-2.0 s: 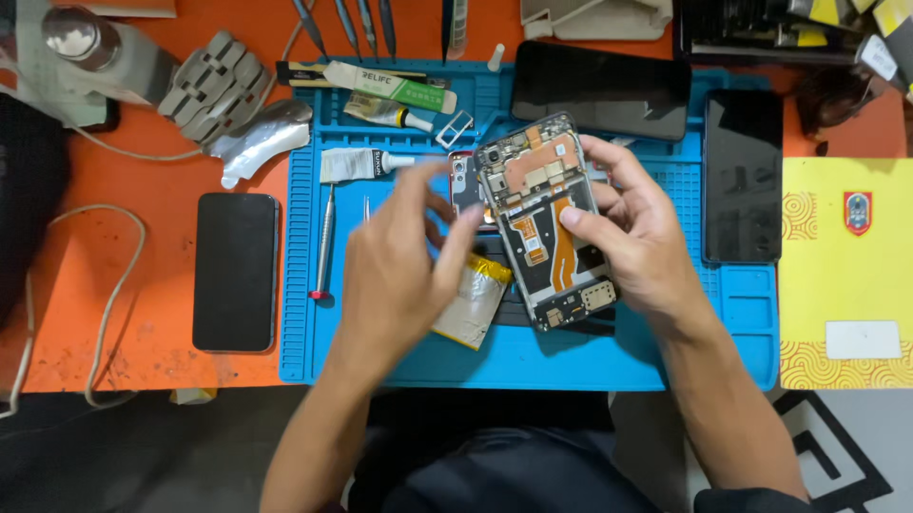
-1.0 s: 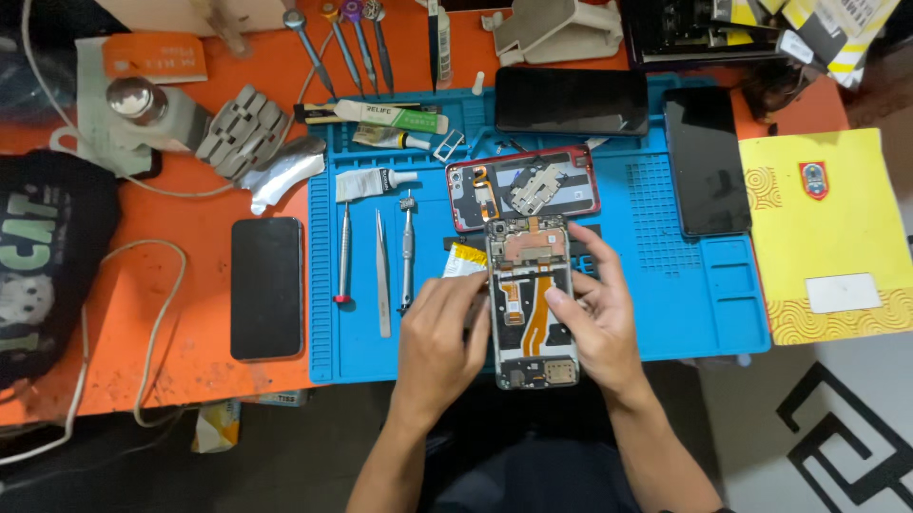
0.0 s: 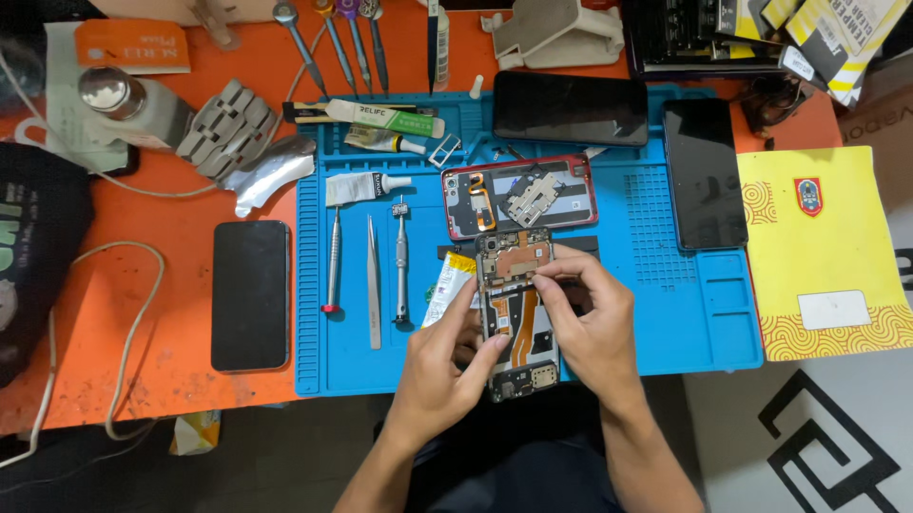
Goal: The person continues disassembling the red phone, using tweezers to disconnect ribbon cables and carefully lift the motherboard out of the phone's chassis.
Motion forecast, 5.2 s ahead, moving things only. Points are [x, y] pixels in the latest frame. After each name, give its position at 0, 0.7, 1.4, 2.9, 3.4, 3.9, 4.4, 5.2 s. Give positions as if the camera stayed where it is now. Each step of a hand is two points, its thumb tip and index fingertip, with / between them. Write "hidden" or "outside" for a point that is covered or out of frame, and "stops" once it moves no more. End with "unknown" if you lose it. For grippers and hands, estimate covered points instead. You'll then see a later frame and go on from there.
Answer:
open phone chassis with orange ribbon cables: [516, 313] [519, 314] [514, 306] [512, 309] [516, 310] [517, 311] [515, 319] [505, 333]
phone motherboard with copper shield: [515, 258] [518, 258] [512, 250] [509, 250] [513, 253] [516, 253] [508, 267] [499, 283]
left hand: [504, 343]/[477, 279] [505, 339]/[483, 272] [502, 331]/[475, 266] [502, 335]/[478, 270] [494, 332]/[473, 272] [495, 333]/[476, 272] [497, 319]/[464, 252] [516, 304]/[480, 260]
right hand: [541, 278]/[539, 276] [540, 275]/[543, 273] [513, 282]/[508, 264] [507, 281]/[512, 278] [538, 274]/[542, 233] [540, 275]/[540, 235] [530, 306]/[526, 288] [533, 329]/[525, 316]

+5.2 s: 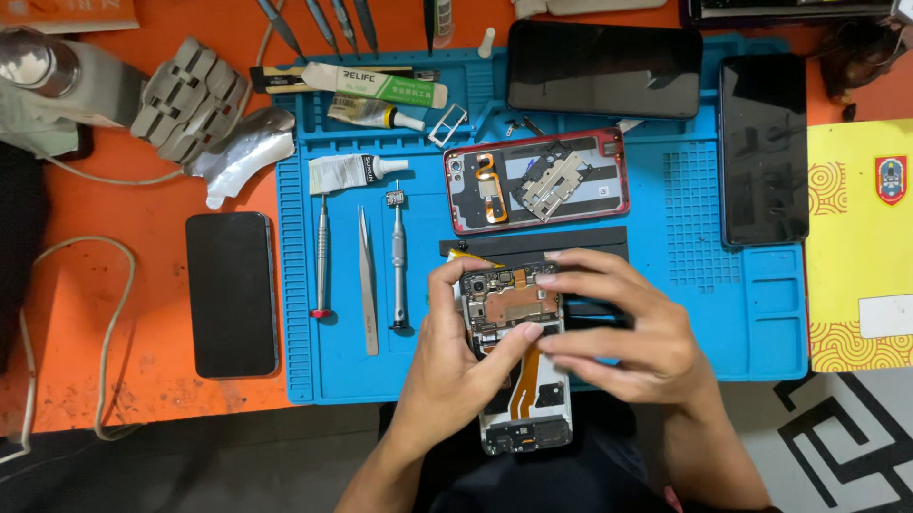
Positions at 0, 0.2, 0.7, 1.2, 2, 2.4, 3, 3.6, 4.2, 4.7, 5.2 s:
open phone chassis with orange ribbon cables: [518, 359] [518, 363] [513, 368] [515, 367] [534, 339] [532, 323] stops
phone motherboard with copper shield: [512, 301] [514, 304] [508, 305] [517, 305] [547, 261] [537, 255] [522, 269] stops
left hand: [531, 328]/[490, 271] [534, 338]/[494, 270] [530, 339]/[493, 270] [532, 339]/[491, 268] [535, 325]/[479, 231] [534, 302]/[488, 235] [515, 283]/[497, 259] [517, 284]/[500, 264] [515, 284]/[494, 257] [514, 285]/[499, 261] [515, 285]/[491, 256]
right hand: [551, 357]/[542, 344] [541, 335]/[545, 299] [536, 325]/[545, 297] [533, 336]/[579, 310] [555, 305]/[616, 289] [542, 287]/[590, 282] [529, 294]/[567, 290] [561, 266]/[585, 222] [559, 270]/[582, 227] [553, 265]/[581, 223] [568, 265]/[589, 240]

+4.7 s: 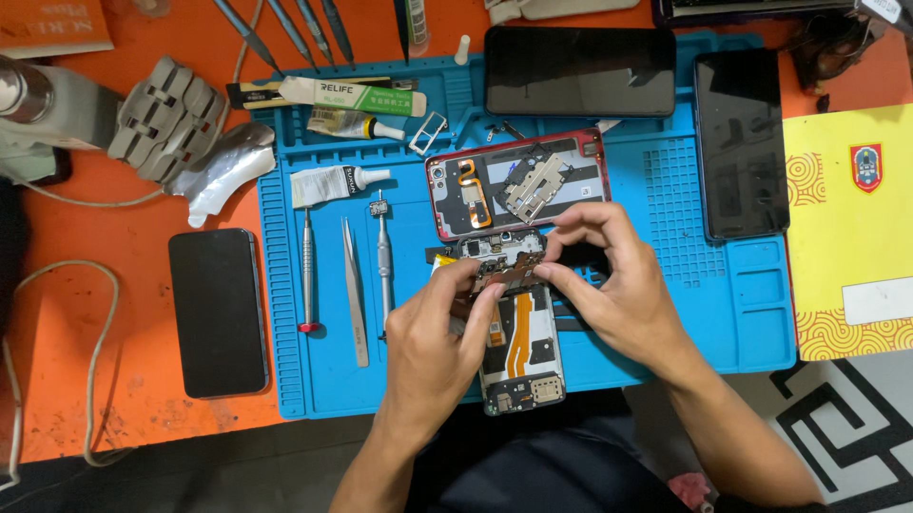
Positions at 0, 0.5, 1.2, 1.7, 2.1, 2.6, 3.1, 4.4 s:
phone motherboard with copper shield: [505, 274] [504, 270] [479, 271] [513, 294] [532, 288] [547, 280] [559, 282] [524, 294]
left hand: [497, 290]/[481, 268] [498, 291]/[473, 263] [468, 293]/[443, 246] [496, 316]/[481, 258] [500, 315]/[486, 264] [569, 336]/[555, 324] [527, 322]/[510, 291] [493, 324]/[470, 263]
right hand: [536, 269]/[560, 226] [551, 268]/[569, 242] [542, 267]/[539, 249] [531, 326]/[560, 234] [550, 310]/[575, 233] [573, 337]/[564, 266] [604, 277]/[560, 275] [546, 324]/[562, 243]

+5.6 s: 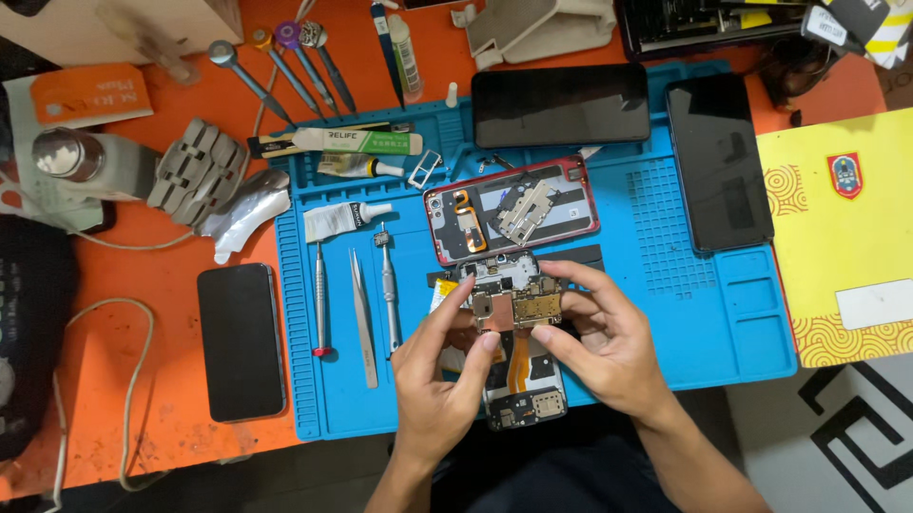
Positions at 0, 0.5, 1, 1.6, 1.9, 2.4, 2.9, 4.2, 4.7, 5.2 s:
phone motherboard with copper shield: [516, 306] [515, 300] [513, 301] [528, 290] [528, 292] [533, 288] [540, 284] [537, 287] [537, 285] [547, 268]
silver phone battery with yellow edges: [445, 304] [445, 304] [445, 304] [445, 304] [445, 304] [445, 304] [450, 323] [390, 319] [463, 349] [394, 330]
left hand: [492, 334]/[472, 281] [488, 330]/[468, 277] [485, 332]/[463, 282] [398, 312]/[384, 306] [428, 309]/[417, 319] [455, 334]/[435, 301] [481, 355]/[422, 309] [407, 328]/[385, 339] [476, 361]/[465, 357] [396, 335]/[392, 297]
right hand: [536, 332]/[544, 269] [535, 328]/[542, 264] [534, 324]/[543, 259] [541, 318]/[557, 254] [541, 319]/[554, 259] [545, 316]/[565, 252] [551, 312]/[572, 250] [549, 315]/[568, 256] [550, 312]/[570, 254] [563, 302]/[584, 250]

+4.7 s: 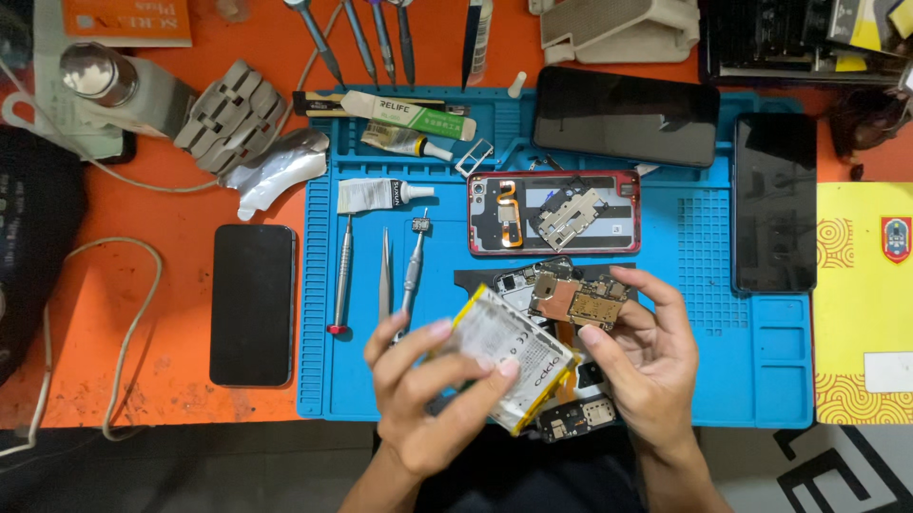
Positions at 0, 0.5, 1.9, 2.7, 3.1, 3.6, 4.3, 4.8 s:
phone motherboard with copper shield: [578, 299] [591, 284] [569, 298] [584, 275] [567, 280] [554, 281] stops
silver phone battery with yellow edges: [508, 358] [440, 329] [499, 416] [529, 367] [535, 360] [528, 366] stops
left hand: [513, 370]/[507, 366] [438, 331]/[438, 290] [521, 387]/[547, 316] [534, 366]/[530, 279] [530, 343]/[511, 258] [530, 346]/[517, 283] [525, 340]/[527, 302] [528, 342]/[524, 303]
right hand: [587, 330]/[617, 273] [604, 322]/[633, 271] [574, 320]/[605, 263] [601, 301]/[565, 268] [595, 299]/[566, 274] [592, 306]/[583, 286] [583, 317]/[582, 297] [569, 324]/[581, 299]

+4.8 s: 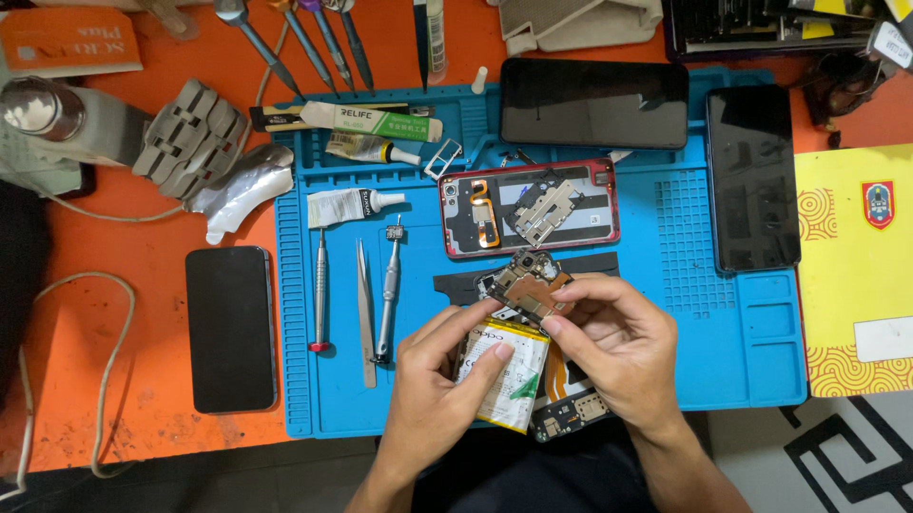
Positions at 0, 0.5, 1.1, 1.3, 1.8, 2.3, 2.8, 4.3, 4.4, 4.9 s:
phone motherboard with copper shield: [529, 288] [528, 288] [526, 289] [522, 291] [517, 294] [519, 297] [529, 291] [512, 310] [512, 311] [516, 323]
silver phone battery with yellow edges: [505, 375] [502, 374] [499, 368] [498, 363] [484, 353] [487, 356] [501, 350] [493, 387] stops
metal tweezers: [365, 315] [365, 315] [365, 315] [365, 315] [365, 315] [341, 313] [396, 382] [415, 374] [414, 374] [406, 379]
left hand: [507, 347]/[501, 306] [505, 342]/[498, 305] [505, 341]/[490, 302] [502, 334]/[481, 297] [397, 315]/[379, 308] [350, 318]/[342, 315] [428, 366]/[432, 307] [471, 333]/[463, 323] [470, 334]/[462, 323] [463, 335]/[453, 330]
right hand: [549, 324]/[559, 297] [545, 323]/[552, 287] [543, 321]/[553, 290] [540, 321]/[549, 294] [533, 323]/[542, 303] [540, 326]/[546, 309] [552, 318]/[564, 302] [524, 342]/[504, 326] [525, 341]/[504, 322] [530, 344]/[524, 359]

